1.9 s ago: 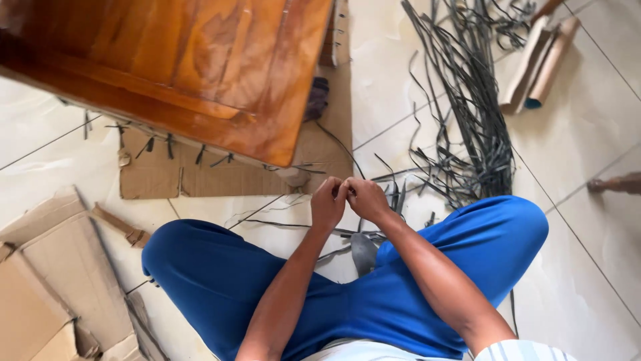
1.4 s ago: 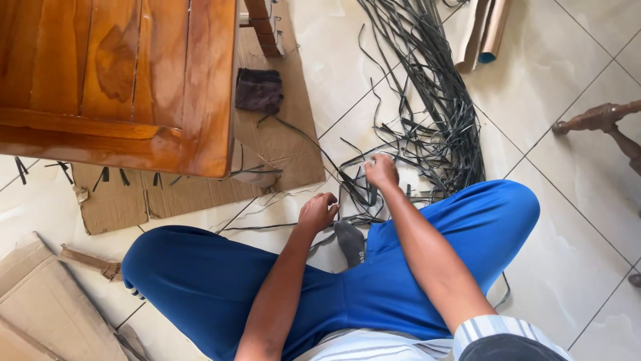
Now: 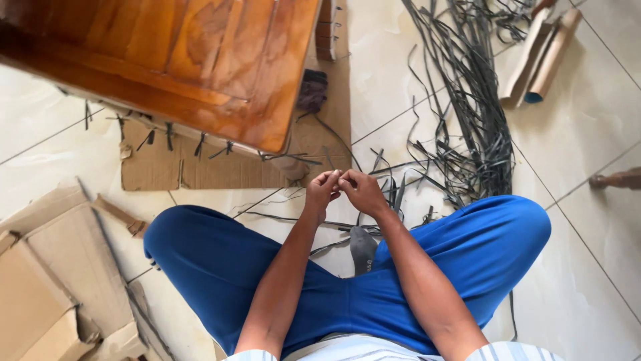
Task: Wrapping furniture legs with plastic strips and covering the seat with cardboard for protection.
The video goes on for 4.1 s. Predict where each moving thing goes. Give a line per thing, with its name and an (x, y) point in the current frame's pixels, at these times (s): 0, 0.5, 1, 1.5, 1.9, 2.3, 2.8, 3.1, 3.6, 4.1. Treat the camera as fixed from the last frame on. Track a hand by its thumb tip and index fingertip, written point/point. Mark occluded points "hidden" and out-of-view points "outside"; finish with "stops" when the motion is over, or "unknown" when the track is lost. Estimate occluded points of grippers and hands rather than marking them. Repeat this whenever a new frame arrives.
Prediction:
dark plastic strip: (338, 174) (314, 159) (284, 157) (281, 159) (282, 162) (278, 164) (281, 161) (285, 166) (289, 179) (292, 185)
left hand: (339, 172)/(341, 173) (300, 171)/(292, 176) (291, 167)/(256, 144) (261, 170)/(259, 139) (262, 156)/(265, 151) (250, 168)/(257, 167) (264, 174)/(266, 178) (266, 177)/(268, 181) (271, 175)/(270, 179) (278, 179)/(277, 181)
right hand: (340, 184)/(342, 186) (345, 143)/(347, 143) (292, 134)/(297, 139) (289, 134)/(293, 134) (290, 134)/(294, 135) (293, 132)/(296, 135) (298, 133)/(300, 137) (299, 144)/(300, 149) (301, 157)/(299, 158) (302, 172)/(301, 172)

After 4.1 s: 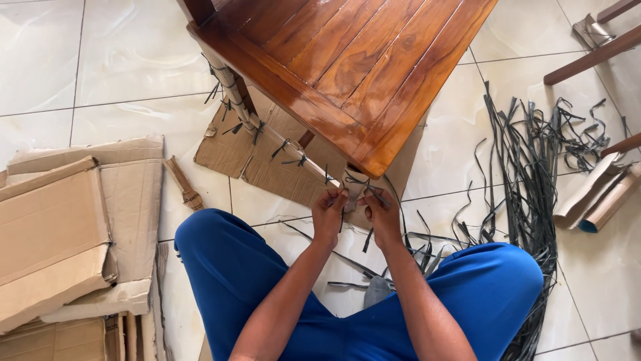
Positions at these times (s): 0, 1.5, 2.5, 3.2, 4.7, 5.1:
left hand: (349, 191)/(346, 193) (354, 193)/(353, 195) (358, 197)/(356, 198) (364, 197)/(356, 197) (353, 215)/(356, 213) (351, 212)/(355, 214)
right hand: (368, 195)/(366, 195) (367, 196)/(367, 196) (366, 196)/(365, 196) (364, 195)/(361, 194) (367, 210)/(359, 206) (366, 210)/(356, 208)

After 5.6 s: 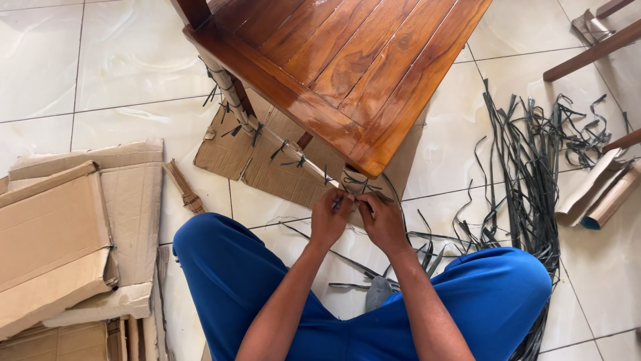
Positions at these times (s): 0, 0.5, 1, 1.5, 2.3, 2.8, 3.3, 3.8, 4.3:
left hand: (349, 197)/(350, 201) (354, 191)/(350, 194) (354, 196)/(350, 193) (348, 204)/(346, 204) (336, 200)/(339, 201) (337, 199)/(347, 195) (345, 204)/(349, 204) (352, 187)/(353, 191) (360, 190)/(358, 193)
right hand: (360, 202)/(354, 198) (360, 198)/(358, 195) (360, 198)/(355, 193) (363, 204)/(352, 197) (375, 185)/(374, 184) (375, 189)/(374, 186) (361, 198)/(359, 191) (358, 194)/(356, 190) (363, 196)/(358, 194)

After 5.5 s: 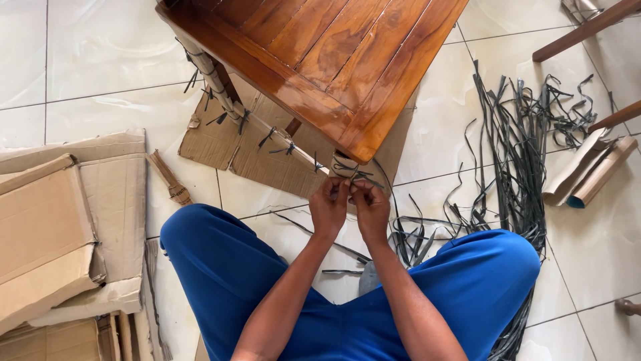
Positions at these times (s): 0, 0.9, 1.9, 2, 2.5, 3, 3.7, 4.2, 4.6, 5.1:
dark plastic strip: hidden hidden hidden hidden hidden hidden hidden (458, 226) (385, 209) (370, 206)
left hand: (345, 182)/(348, 188) (343, 187)/(343, 184) (330, 172)/(331, 177) (330, 173)/(331, 178) (354, 184)/(349, 187) (373, 211)/(370, 214) (393, 241)/(388, 240) (390, 238)/(387, 236) (383, 221)/(385, 220) (368, 202)/(371, 204)
right hand: (354, 189)/(355, 185) (350, 193)/(343, 188) (362, 189)/(361, 187) (362, 190)/(361, 189) (363, 194)/(361, 190) (377, 216)/(376, 215) (458, 239)/(464, 237) (449, 233)/(450, 228) (389, 204)/(382, 205) (376, 202)/(373, 204)

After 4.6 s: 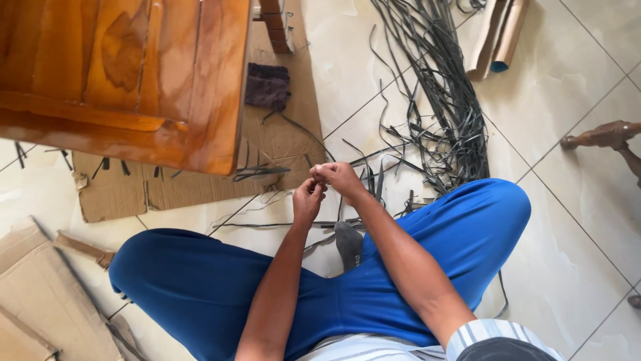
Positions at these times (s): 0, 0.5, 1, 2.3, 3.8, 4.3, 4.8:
dark plastic strip: (317, 173) (299, 179) (288, 179) (246, 161) (254, 184) (253, 181) (250, 180)
left hand: (322, 184)/(324, 182) (296, 175)/(301, 175) (262, 182)/(265, 186) (233, 173)/(232, 172) (255, 178)/(255, 181) (256, 177)/(255, 177) (252, 184)/(252, 178)
right hand: (316, 168)/(310, 171) (302, 173)/(300, 176) (311, 172)/(313, 176) (259, 150)/(265, 151) (255, 191)/(251, 196) (257, 186)/(256, 177) (257, 180)/(253, 178)

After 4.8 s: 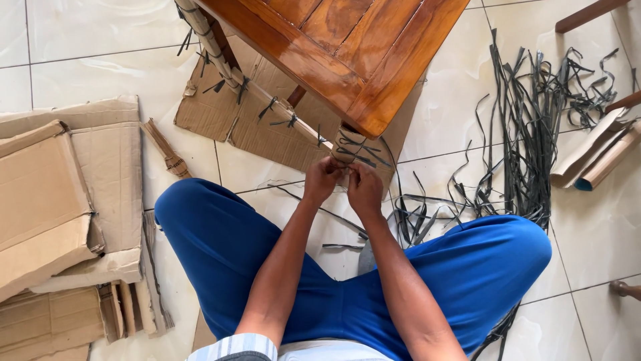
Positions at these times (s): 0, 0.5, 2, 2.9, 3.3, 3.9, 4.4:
left hand: (342, 173)/(345, 168) (340, 165)/(342, 162) (345, 165)/(344, 166) (347, 165)/(344, 164) (345, 170)/(340, 166) (344, 163)/(341, 167) (343, 158)/(342, 162)

